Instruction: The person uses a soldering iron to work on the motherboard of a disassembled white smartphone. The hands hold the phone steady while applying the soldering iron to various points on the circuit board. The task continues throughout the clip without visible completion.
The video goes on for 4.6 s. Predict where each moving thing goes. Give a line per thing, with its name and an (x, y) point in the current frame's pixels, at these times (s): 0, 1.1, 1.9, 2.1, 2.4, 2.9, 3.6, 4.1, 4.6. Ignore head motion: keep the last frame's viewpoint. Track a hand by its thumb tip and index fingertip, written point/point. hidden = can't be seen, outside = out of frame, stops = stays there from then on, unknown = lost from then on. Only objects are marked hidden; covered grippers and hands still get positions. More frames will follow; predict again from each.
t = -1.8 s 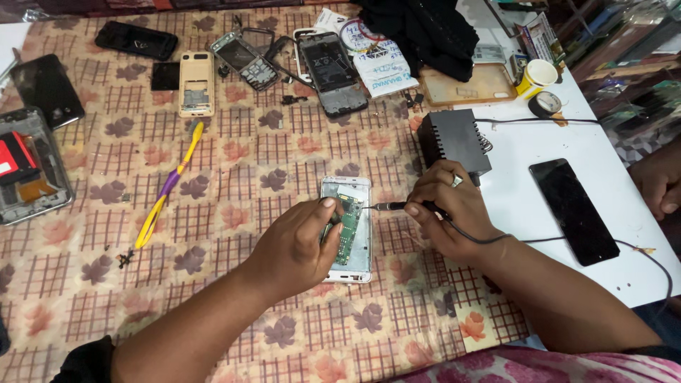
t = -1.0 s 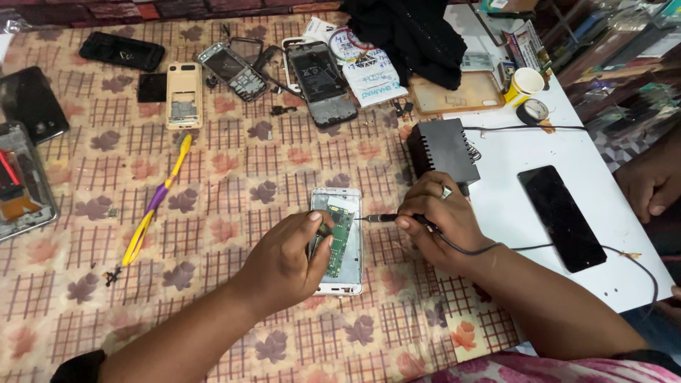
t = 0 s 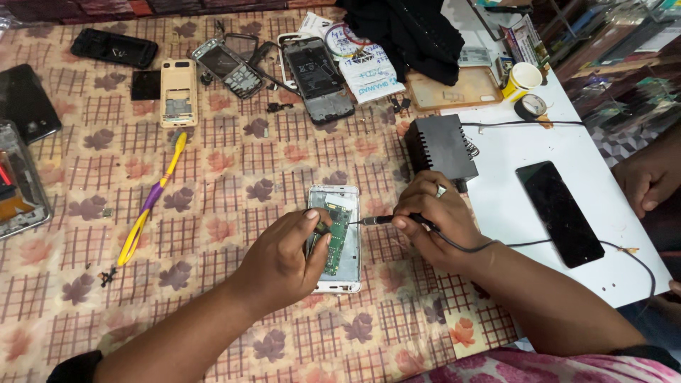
right hand: (394, 220)/(402, 214) (397, 216)/(404, 211) (399, 206)/(408, 201) (399, 204)/(408, 199) (398, 207)/(407, 203) stops

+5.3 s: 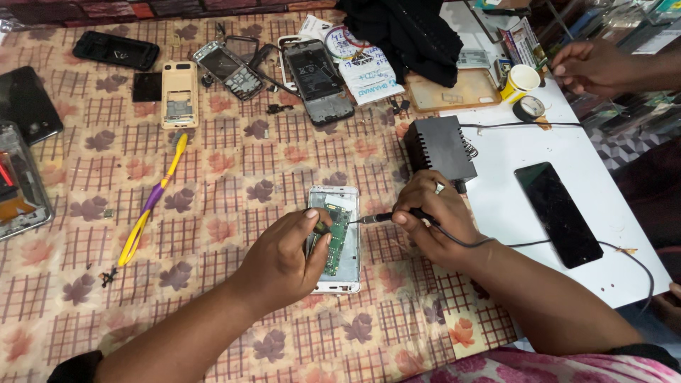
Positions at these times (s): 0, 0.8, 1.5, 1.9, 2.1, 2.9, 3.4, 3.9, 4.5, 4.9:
right hand: (395, 216)/(402, 210) (397, 212)/(404, 208) (399, 208)/(408, 203) (403, 204)/(410, 201) (404, 203)/(411, 199) (401, 204)/(410, 201) (401, 207)/(408, 203) stops

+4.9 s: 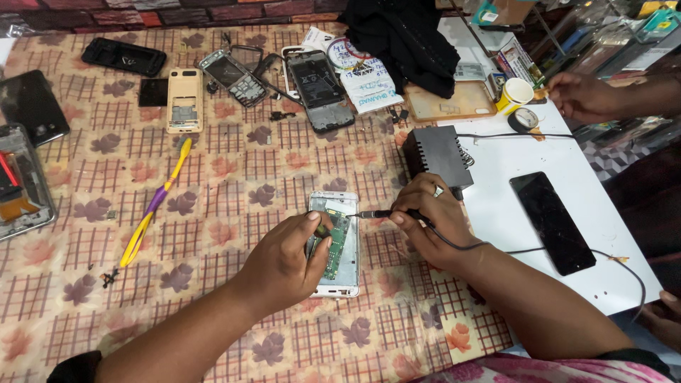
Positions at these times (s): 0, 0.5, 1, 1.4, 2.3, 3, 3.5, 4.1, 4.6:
black soldering iron: (393, 214) (395, 214) (393, 215) (394, 217) (394, 216) (394, 216) (394, 216) (392, 217) (387, 238)
right hand: (393, 215)/(399, 209) (395, 214)/(402, 210) (394, 216)/(402, 210) (394, 217)/(401, 212) (395, 217)/(402, 212) (394, 217)/(401, 214) (393, 217)/(401, 214) (393, 218)/(400, 213) (383, 246)/(388, 242)

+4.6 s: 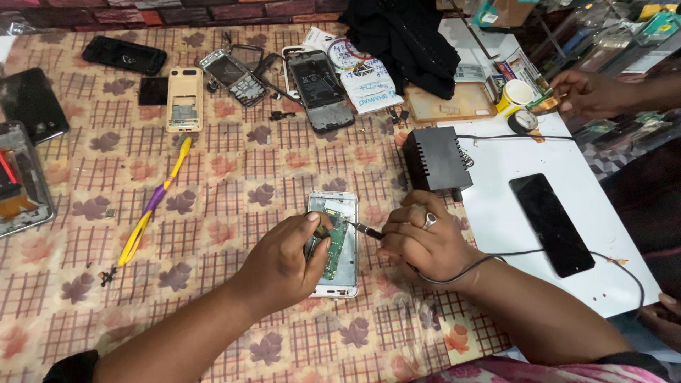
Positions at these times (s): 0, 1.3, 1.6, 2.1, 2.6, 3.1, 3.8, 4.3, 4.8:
black soldering iron: (387, 238) (390, 223) (389, 227) stops
right hand: (383, 247)/(388, 243) (388, 223)/(394, 220) (383, 232)/(391, 227) stops

